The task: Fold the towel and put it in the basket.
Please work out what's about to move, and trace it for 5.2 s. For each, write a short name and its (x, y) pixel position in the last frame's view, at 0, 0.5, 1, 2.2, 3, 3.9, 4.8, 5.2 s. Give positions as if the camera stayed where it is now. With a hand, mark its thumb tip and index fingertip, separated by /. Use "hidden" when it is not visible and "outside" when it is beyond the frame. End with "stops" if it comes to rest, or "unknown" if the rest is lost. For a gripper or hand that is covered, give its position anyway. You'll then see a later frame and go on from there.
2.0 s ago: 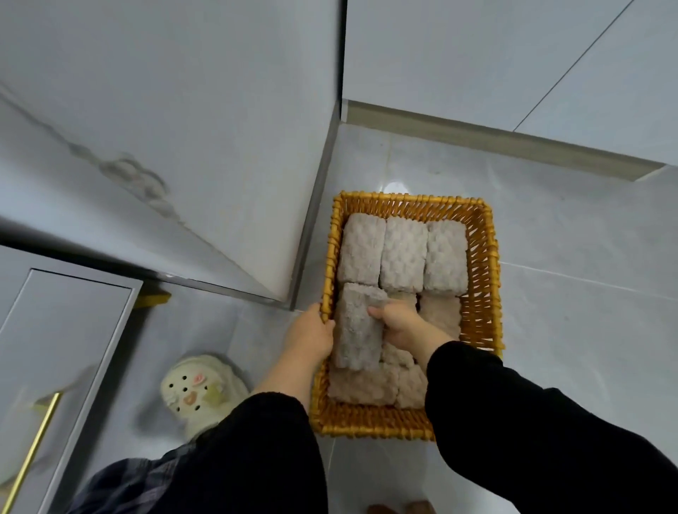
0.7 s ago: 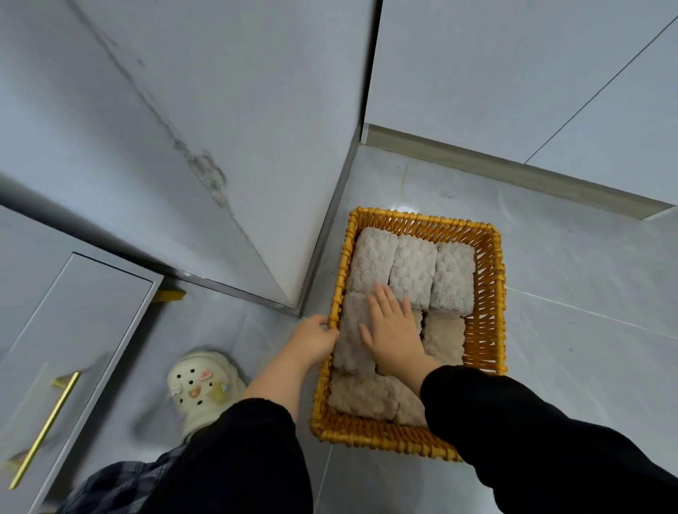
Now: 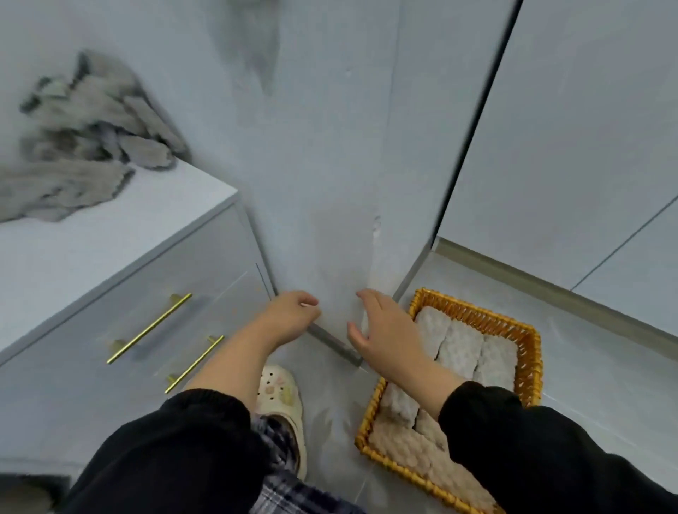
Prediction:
gray textured towel: (58, 189) (58, 189) (58, 189) (79, 245) (163, 327) (168, 285) (197, 282) (190, 289)
left hand: (317, 308)/(319, 302) (96, 236)/(105, 213) (25, 259)/outside (4, 257)/outside (35, 277)/(59, 305) (14, 261)/(25, 264) (27, 274)/(48, 260) (57, 287)/(62, 266)
right hand: (348, 320)/(358, 289) (165, 228)/(176, 190) (75, 232)/(90, 198) (3, 226)/outside (25, 229)/(53, 231) (81, 245)/(49, 227) (56, 242)/(54, 237) (75, 221)/(117, 215)

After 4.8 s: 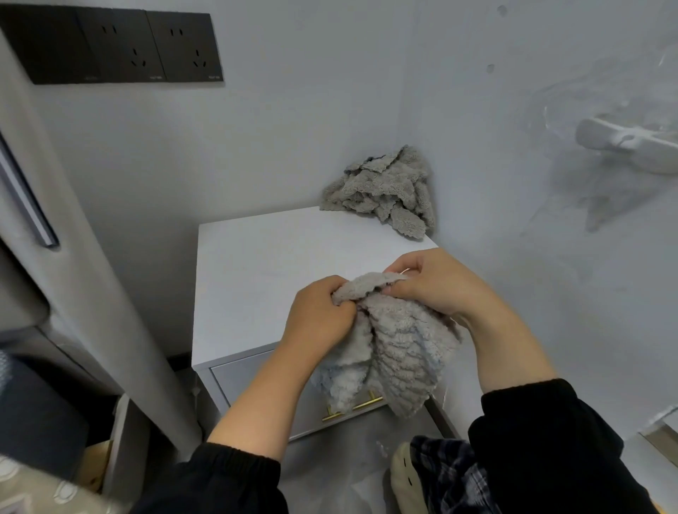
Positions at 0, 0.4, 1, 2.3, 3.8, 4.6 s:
gray textured towel: (390, 339) (382, 343) (361, 335) (359, 273) (361, 275) (362, 288)
left hand: (344, 299)/(360, 295) (354, 316)/(361, 302) (262, 280)/(263, 298) (286, 266)/(291, 264) (273, 289)/(294, 282) (347, 320)/(345, 319)
right hand: (377, 288)/(380, 285) (391, 277)/(438, 292) (445, 283)/(449, 290) (426, 242)/(427, 245) (447, 274)/(436, 263) (428, 278)/(438, 283)

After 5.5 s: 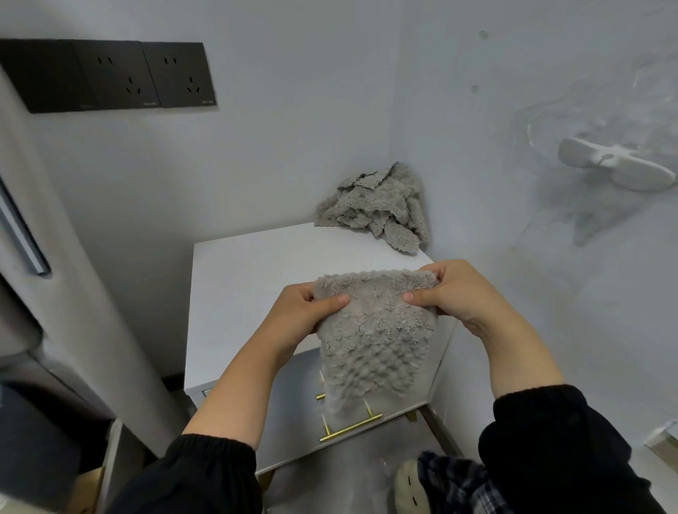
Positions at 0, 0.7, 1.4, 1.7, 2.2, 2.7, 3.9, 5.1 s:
gray textured towel: (374, 334) (350, 336) (345, 331) (345, 334) (346, 332) (344, 328) (346, 318) (342, 291)
left hand: (346, 299)/(340, 307) (304, 273)/(317, 274) (312, 290)/(313, 286) (304, 296)/(310, 291) (309, 301)/(300, 266) (303, 302)/(301, 299) (310, 282)/(308, 298) (303, 289)/(308, 276)
right hand: (399, 301)/(402, 287) (387, 275)/(390, 282) (378, 280)/(368, 277) (374, 290)/(372, 285) (374, 298)/(374, 264) (371, 301)/(377, 295) (368, 280)/(373, 293) (381, 283)/(369, 270)

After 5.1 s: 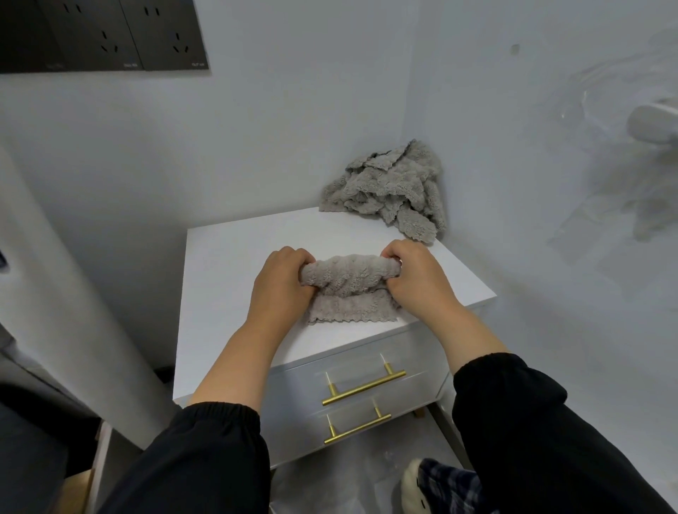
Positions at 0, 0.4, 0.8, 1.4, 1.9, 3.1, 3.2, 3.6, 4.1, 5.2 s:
gray textured towel: (352, 286) (351, 293) (354, 301) (354, 304) (398, 280) outside outside outside outside outside
left hand: (308, 283)/(313, 268) (318, 308)/(317, 283) (334, 305)/(316, 300) (335, 315)/(324, 292) (387, 295)/(367, 282) outside outside outside outside outside
right hand: (396, 277)/(382, 262) (387, 300)/(380, 279) (380, 296)/(385, 290) (381, 305)/(384, 300) (417, 266)/(419, 267) outside outside outside outside outside

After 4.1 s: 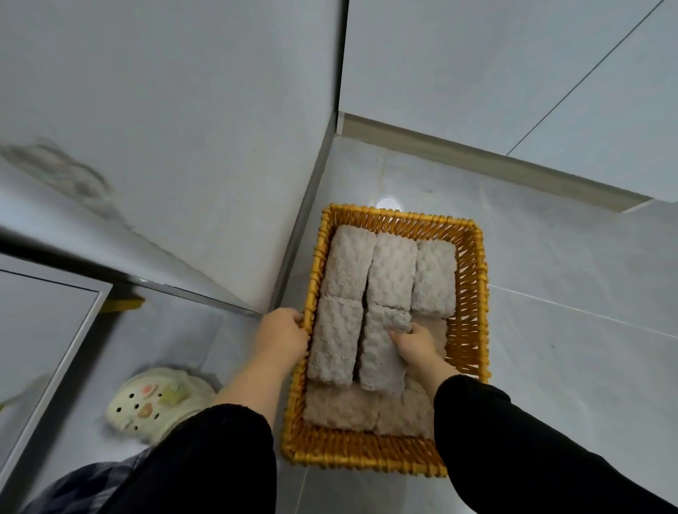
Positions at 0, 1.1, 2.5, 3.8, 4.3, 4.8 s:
gray textured towel: (383, 348) (386, 364) hidden hidden hidden hidden
left hand: (299, 327)/(307, 331) (317, 277)/(316, 254) unknown
right hand: (387, 330)/(389, 326) (388, 271)/(397, 253) unknown

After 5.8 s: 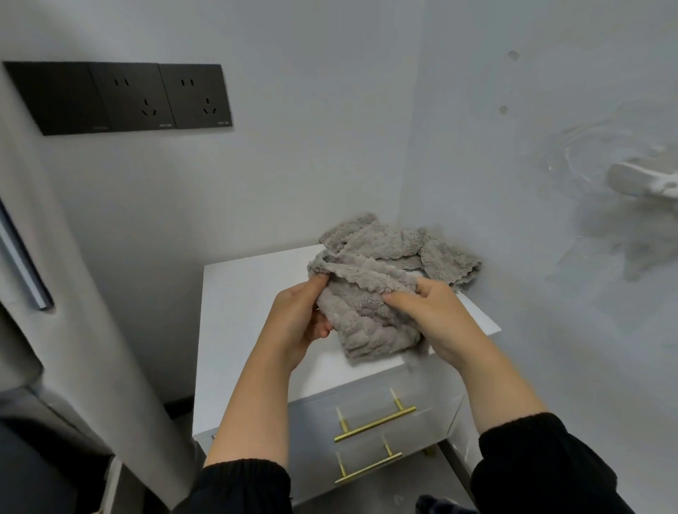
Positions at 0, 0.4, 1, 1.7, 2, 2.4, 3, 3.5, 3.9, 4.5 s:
gray textured towel: (367, 305) (381, 364) (390, 376) (391, 346) (393, 373) (382, 365) (379, 335) (392, 352) (388, 354) (368, 325)
left hand: (328, 273)/(339, 292) (326, 292)/(327, 284) (377, 291)/(386, 299) (316, 286)/(319, 295) (290, 300)/(285, 310) (295, 304)/(297, 308) (289, 288)/(293, 272) (314, 320)/(327, 316) (346, 352)/(335, 350) (314, 318)/(294, 302)
right hand: (383, 295)/(394, 301) (395, 283)/(407, 286) (399, 275)/(392, 294) (466, 261)/(453, 282) (462, 277)/(464, 294) (463, 296)/(452, 295) (433, 280)/(428, 285) (486, 313)/(481, 313) (415, 336)/(401, 333) (380, 319)/(383, 298)

